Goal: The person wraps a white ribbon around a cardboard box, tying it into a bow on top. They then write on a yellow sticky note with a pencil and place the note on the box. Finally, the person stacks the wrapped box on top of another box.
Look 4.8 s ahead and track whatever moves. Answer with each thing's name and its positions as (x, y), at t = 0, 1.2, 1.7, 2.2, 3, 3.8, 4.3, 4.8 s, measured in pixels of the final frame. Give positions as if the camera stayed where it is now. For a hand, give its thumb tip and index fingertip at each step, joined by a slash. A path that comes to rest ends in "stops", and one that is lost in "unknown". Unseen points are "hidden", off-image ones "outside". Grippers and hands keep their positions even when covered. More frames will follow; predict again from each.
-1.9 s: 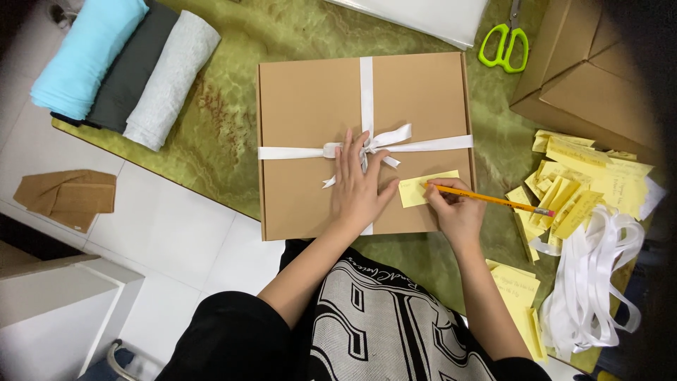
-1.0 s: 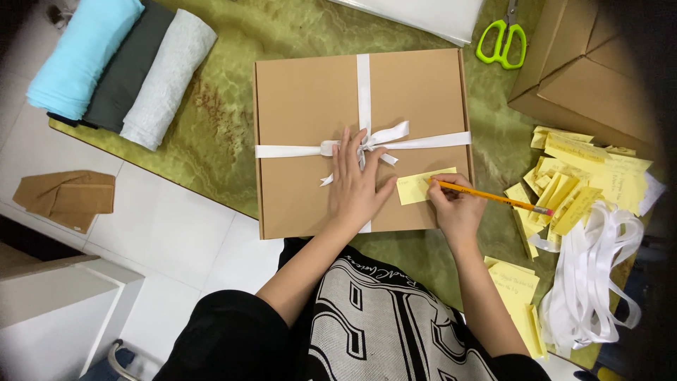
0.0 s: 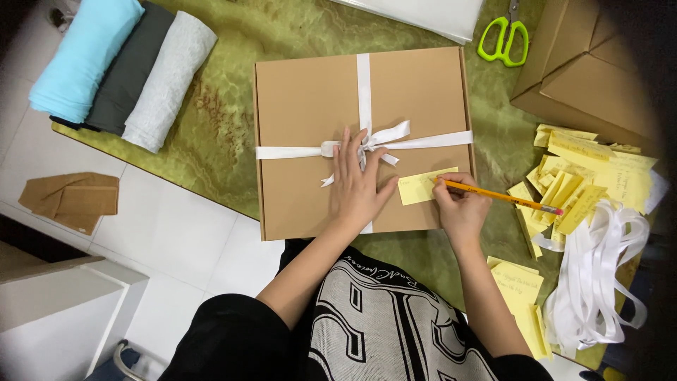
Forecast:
yellow sticky note: (427, 186) (427, 186) (427, 184) (408, 180) stops
orange pencil: (496, 196) (501, 193) (513, 209) (487, 188) (484, 185) (492, 183) (493, 184) (505, 189)
left hand: (394, 180)/(383, 151) (395, 180)/(388, 150) (411, 202)/(400, 174) (393, 198)/(382, 172) stops
right hand: (440, 180)/(441, 177) (446, 178)/(446, 176) (463, 172)/(461, 169) (431, 174)/(430, 170) (432, 173)/(431, 171) (439, 171)/(437, 169) (442, 170)/(441, 167) (445, 166)/(443, 164)

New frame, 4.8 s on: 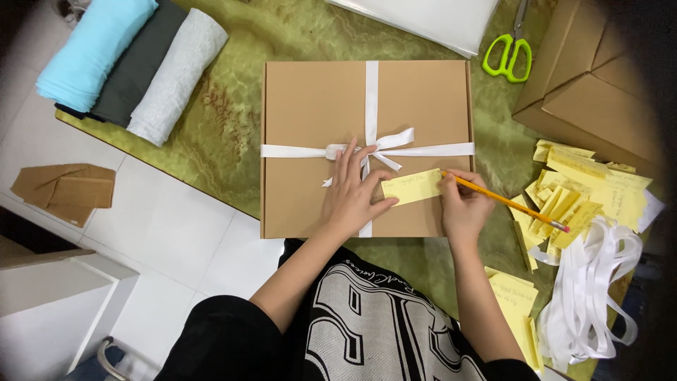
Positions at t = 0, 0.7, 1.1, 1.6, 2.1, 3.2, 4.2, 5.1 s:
orange pencil: (505, 200) (453, 193) (455, 192) (460, 190) (537, 198) (463, 194) (467, 194) (474, 194)
right hand: (447, 175)/(446, 173) (400, 191)/(398, 187) (401, 191)/(399, 187) (405, 190)/(403, 186) (474, 167)/(476, 159) (407, 189)/(406, 185) (415, 188)/(413, 185) (418, 187)/(416, 185)

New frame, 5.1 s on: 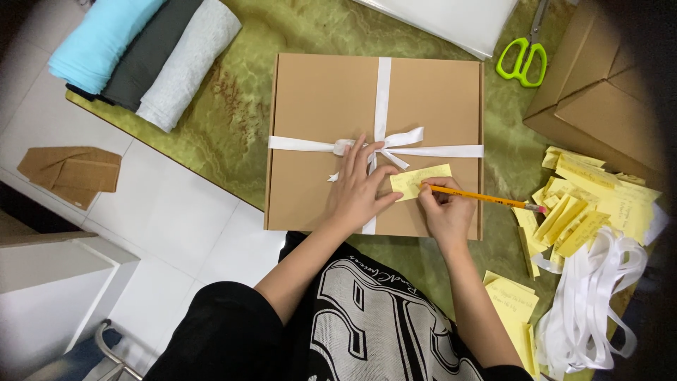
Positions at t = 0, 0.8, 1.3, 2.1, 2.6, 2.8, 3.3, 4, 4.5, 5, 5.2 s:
orange pencil: (481, 197) (486, 201) (489, 200) (490, 198) (494, 200) (493, 204) (497, 203) (533, 214) (528, 218) (520, 205) (520, 205)
right hand: (425, 187)/(423, 184) (431, 184)/(429, 183) (432, 185)/(431, 182) (435, 185)/(434, 184) (440, 184)/(439, 182) (442, 183)/(440, 182) (444, 183)/(443, 182) (464, 181)/(457, 181) (489, 237)/(490, 256) (472, 182)/(476, 171) (451, 174)/(454, 162)

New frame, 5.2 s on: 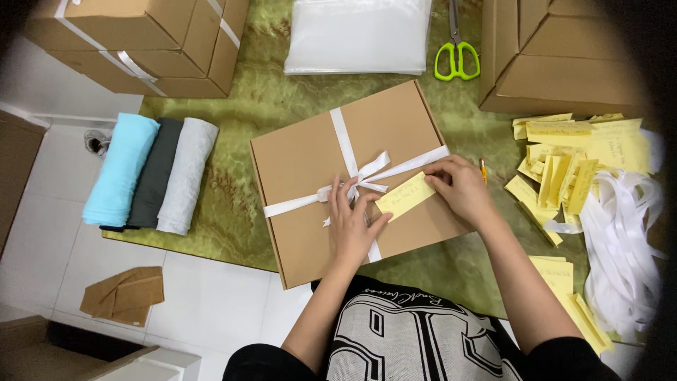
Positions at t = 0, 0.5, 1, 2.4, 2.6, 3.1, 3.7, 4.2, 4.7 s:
cardboard box with white ribbon bow: (359, 182) (359, 182) (359, 182) (356, 184) (356, 181) (357, 180) (346, 207) (320, 228) (295, 218)
yellow sticky note: (405, 196) (419, 138) (379, 143) (368, 163) stops
left hand: (391, 216)/(376, 200) (370, 204)/(354, 193) (357, 202)/(350, 196) (342, 194)/(328, 186) (340, 194)/(324, 184) (336, 216)/(309, 195) (298, 234)/(273, 218) (235, 260)/(220, 257) (161, 251)/(179, 244)
right hand: (429, 181)/(427, 170) (435, 123)/(435, 110) (395, 131)/(395, 125) (447, 186)/(459, 167) (462, 185)/(461, 173) (465, 188)/(462, 183) (438, 249)/(440, 252) (383, 282)/(397, 280) (395, 260)/(390, 255)

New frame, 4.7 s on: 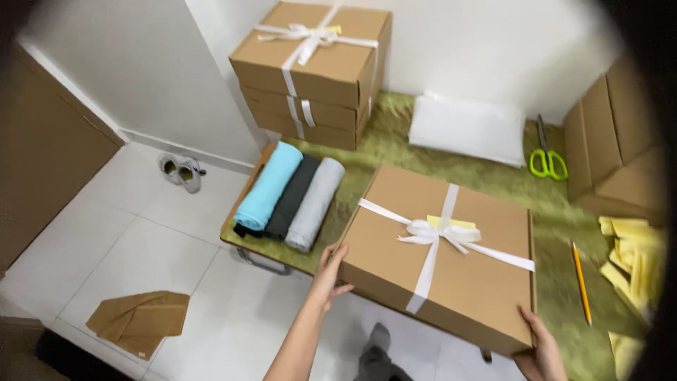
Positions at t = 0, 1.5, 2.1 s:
cardboard box with white ribbon bow: (439, 249) outside outside
left hand: (346, 246)/(345, 247) outside outside/(211, 20)
right hand: (522, 306)/(509, 303) (363, 15)/(361, 30) (357, 37)/(357, 48)

